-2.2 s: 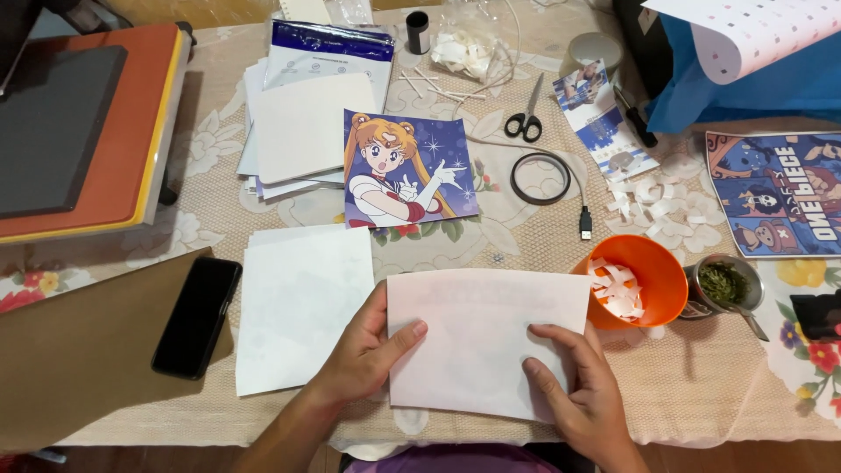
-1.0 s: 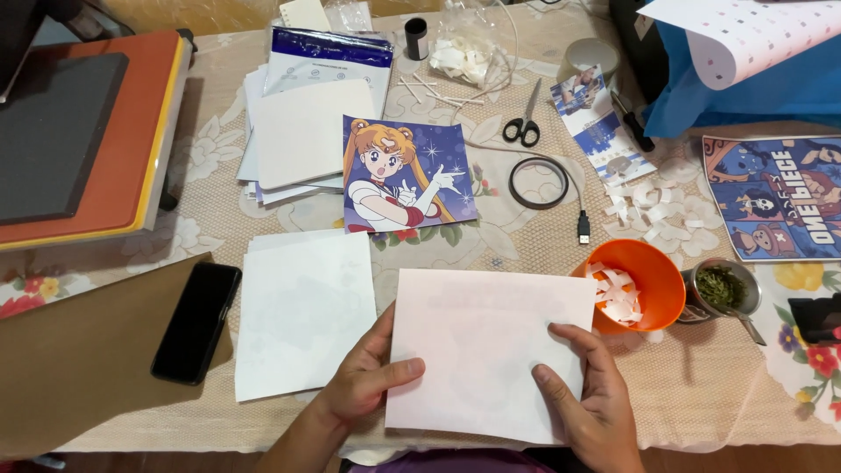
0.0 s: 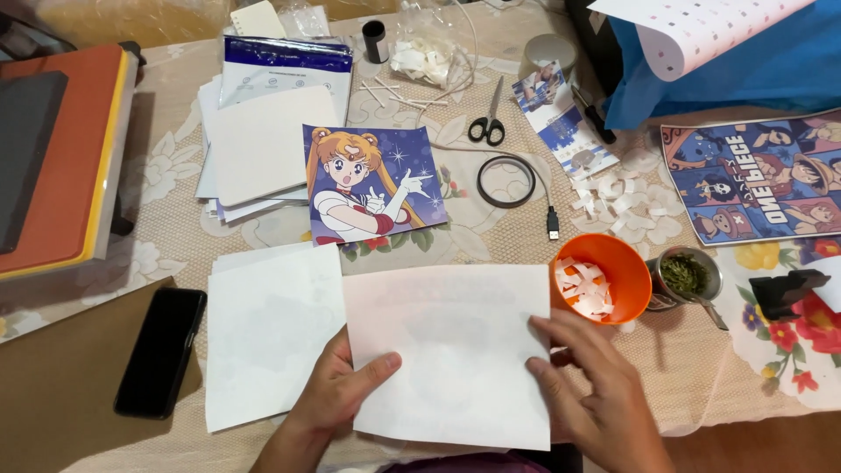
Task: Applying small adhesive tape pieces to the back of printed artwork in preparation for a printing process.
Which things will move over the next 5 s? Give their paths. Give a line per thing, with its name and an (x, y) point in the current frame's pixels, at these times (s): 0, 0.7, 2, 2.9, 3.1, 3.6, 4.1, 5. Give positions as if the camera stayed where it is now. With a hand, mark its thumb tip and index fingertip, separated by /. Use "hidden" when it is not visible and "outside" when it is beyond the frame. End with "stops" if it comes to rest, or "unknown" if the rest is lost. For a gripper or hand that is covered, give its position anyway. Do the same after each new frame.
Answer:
white face-down printed sheet: (449, 355) (453, 359) (410, 364) stops
small white tape piece: hidden hidden (563, 275) (457, 341) (456, 350) (457, 356) (460, 360) (461, 353)
left hand: (394, 359)/(399, 320) (410, 369)/(399, 325) (342, 371)/(312, 348) (449, 349)/(451, 350) (448, 354)/(453, 363) (452, 360)/(455, 364) stops
right hand: (538, 364)/(537, 322) (605, 294)/(591, 294) (564, 284)/(575, 276) (470, 343)/(468, 336) (476, 352)/(467, 348) (478, 361)/(467, 350) (464, 366)/(462, 350) (463, 365)/(467, 347)

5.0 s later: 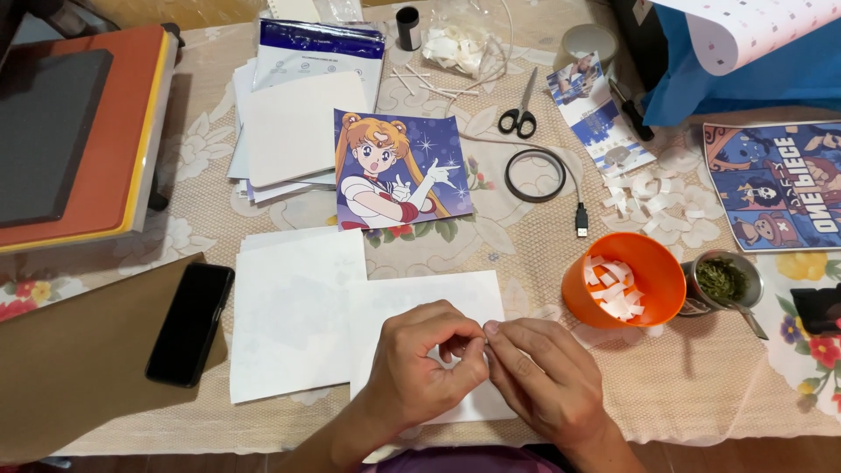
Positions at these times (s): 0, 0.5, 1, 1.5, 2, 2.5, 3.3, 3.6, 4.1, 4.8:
small white tape piece: (485, 339) (492, 338) (503, 357) (503, 364) (470, 417) (466, 409) (473, 393) (471, 393) (472, 389) (435, 255)
left hand: (479, 344)/(481, 347) (472, 347)/(472, 353) (600, 174)/(591, 186) (535, 159)/(525, 166) (413, 306)/(393, 267) (417, 319)/(399, 280) (370, 329)/(387, 272) (383, 324)/(392, 294) (380, 319)/(391, 297) (385, 320)/(399, 299)
right hand: (487, 351)/(491, 334) (505, 334)/(498, 329) (521, 346)/(519, 337) (516, 353)/(516, 343) (479, 401)/(471, 383) (477, 393)/(470, 380) (483, 383)/(475, 375) (482, 382)/(474, 374) (484, 376)/(474, 369) (441, 242)/(427, 234)

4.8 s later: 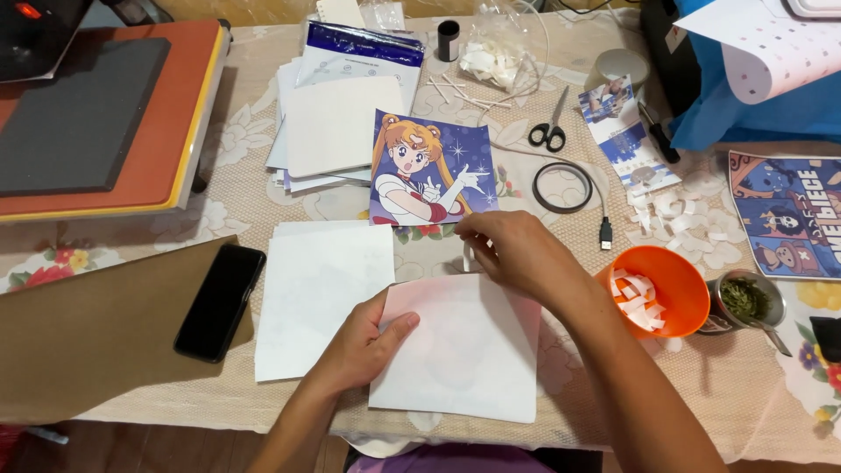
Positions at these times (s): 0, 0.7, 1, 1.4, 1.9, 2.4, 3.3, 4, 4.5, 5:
white face-down printed sheet: (457, 347) (460, 343) (461, 344) (463, 346) (467, 347) (465, 342) (452, 325) (455, 317) (468, 317) (471, 313)
left hand: (415, 315)/(427, 296) (418, 312)/(429, 292) (417, 312)/(426, 293) (420, 313)/(430, 290) (425, 315)/(436, 288) (428, 311)/(433, 290) (408, 303)/(403, 282) (419, 297)/(410, 277) (428, 294)/(417, 279) (416, 293)/(398, 232)
right hand: (474, 244)/(460, 236) (479, 264)/(459, 257) (476, 255)/(460, 249) (472, 281)/(459, 245) (470, 294)/(456, 254) (478, 290)/(469, 253) (516, 298)/(534, 262) (510, 302)/(536, 255) (512, 315)/(548, 256) (514, 317)/(550, 255)

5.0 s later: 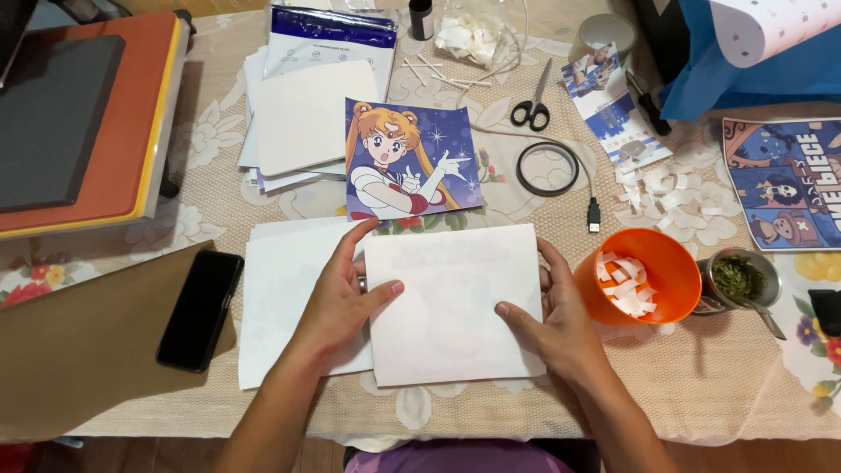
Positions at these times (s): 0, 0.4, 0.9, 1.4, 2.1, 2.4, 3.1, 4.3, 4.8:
small white tape piece: hidden hidden hidden hidden hidden (622, 267) (618, 261) (504, 355) (505, 350)
left hand: (396, 288)/(375, 226) (402, 284)/(392, 243) (406, 273)/(380, 230) (398, 266)/(374, 233) (392, 263)/(370, 230) (416, 287)/(394, 245) (463, 337)/(452, 304) (502, 358)/(504, 361) (498, 353)/(502, 359)
right hand: (499, 307)/(535, 240) (509, 332)/(532, 279) (642, 285)/(623, 282) (657, 287)/(636, 289) (655, 292)/(636, 290) (651, 276)/(645, 269) (641, 268)/(633, 263) (507, 367)/(513, 353) (512, 363)/(516, 349)

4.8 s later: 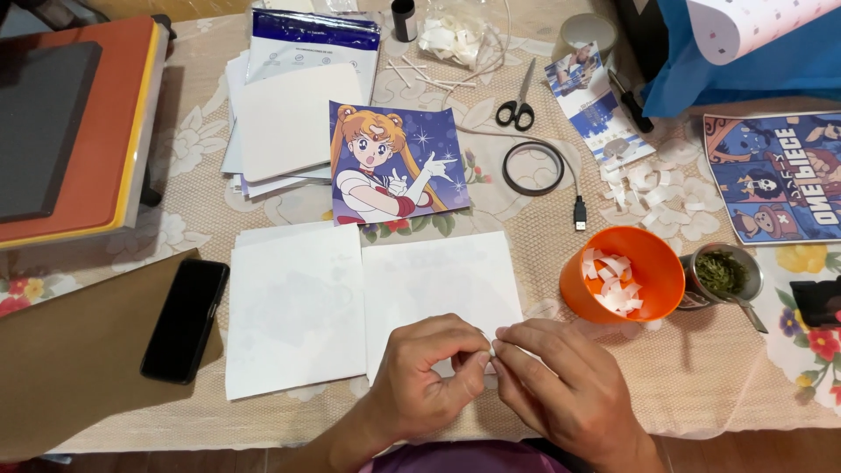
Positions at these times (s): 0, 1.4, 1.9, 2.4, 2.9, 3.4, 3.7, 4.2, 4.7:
small white tape piece: (491, 349) (492, 337) (477, 326) (454, 253) (449, 247) (476, 243) (475, 251) (484, 252) (480, 261)
left hand: (484, 353)/(489, 359) (489, 341)/(491, 344) (478, 336)/(473, 343) (454, 255)/(456, 262) (445, 247)/(446, 257) (412, 229)/(411, 240) (485, 176)/(477, 186) (608, 160)/(588, 162) (422, 280)/(414, 244)
right hand: (498, 362)/(502, 348) (491, 350)/(497, 340) (480, 340)/(486, 331) (458, 254)/(456, 252) (456, 249)/(449, 245) (494, 243)/(490, 242) (492, 248)/(491, 244) (492, 258)/(492, 250) (497, 256)/(492, 241)

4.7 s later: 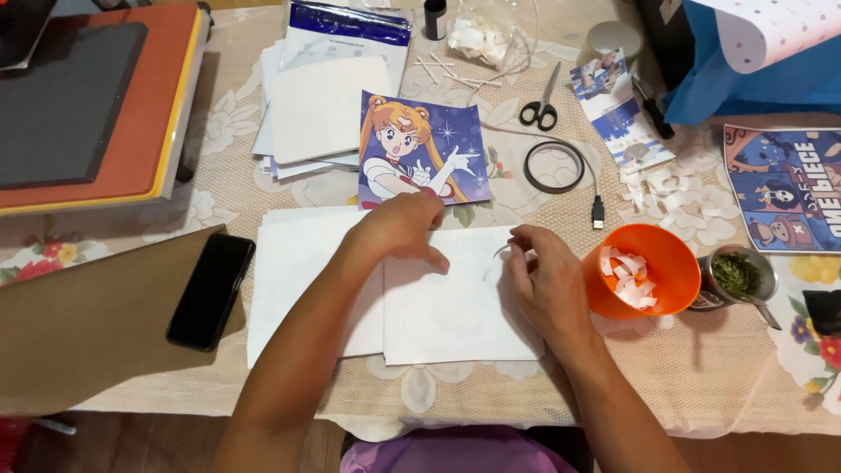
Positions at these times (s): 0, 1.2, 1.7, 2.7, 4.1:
white face-down printed sheet: (460, 294) (451, 279) (461, 249) (451, 255) (469, 215)
small white tape piece: (501, 251) (494, 254) (493, 272) (476, 309) hidden
left hand: (443, 267)/(436, 233) (438, 233)/(463, 219) (436, 219)/(454, 195) (430, 221)/(443, 204) (431, 195)/(436, 168)
right hand: (518, 247)/(514, 233) (516, 269)/(501, 259) (498, 275)/(498, 285) (481, 302)/(485, 312) (509, 273)/(545, 252)

